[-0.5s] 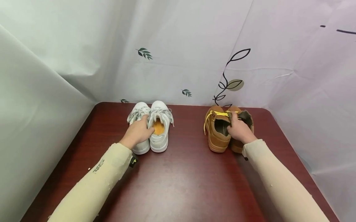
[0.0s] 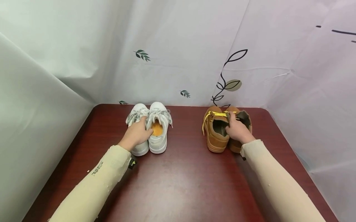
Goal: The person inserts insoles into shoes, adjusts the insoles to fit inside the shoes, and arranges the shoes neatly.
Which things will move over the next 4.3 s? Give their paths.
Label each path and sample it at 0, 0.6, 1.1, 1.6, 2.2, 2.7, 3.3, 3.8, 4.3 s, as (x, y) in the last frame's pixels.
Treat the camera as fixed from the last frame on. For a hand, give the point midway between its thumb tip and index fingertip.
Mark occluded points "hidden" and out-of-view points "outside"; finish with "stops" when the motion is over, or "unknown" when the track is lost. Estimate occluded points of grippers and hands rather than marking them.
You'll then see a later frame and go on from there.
pair of white sneakers: (149, 128) (148, 128) (149, 128) (154, 130) (158, 130) (161, 131) stops
pair of brown shoes with yellow laces: (228, 129) (228, 129) (226, 129) (221, 129) (208, 130) (202, 131) stops
left hand: (145, 123) (145, 122) (145, 123) (151, 124) (156, 125) (161, 126) stops
right hand: (228, 118) (228, 119) (225, 118) (219, 118) (205, 119) (198, 119) stops

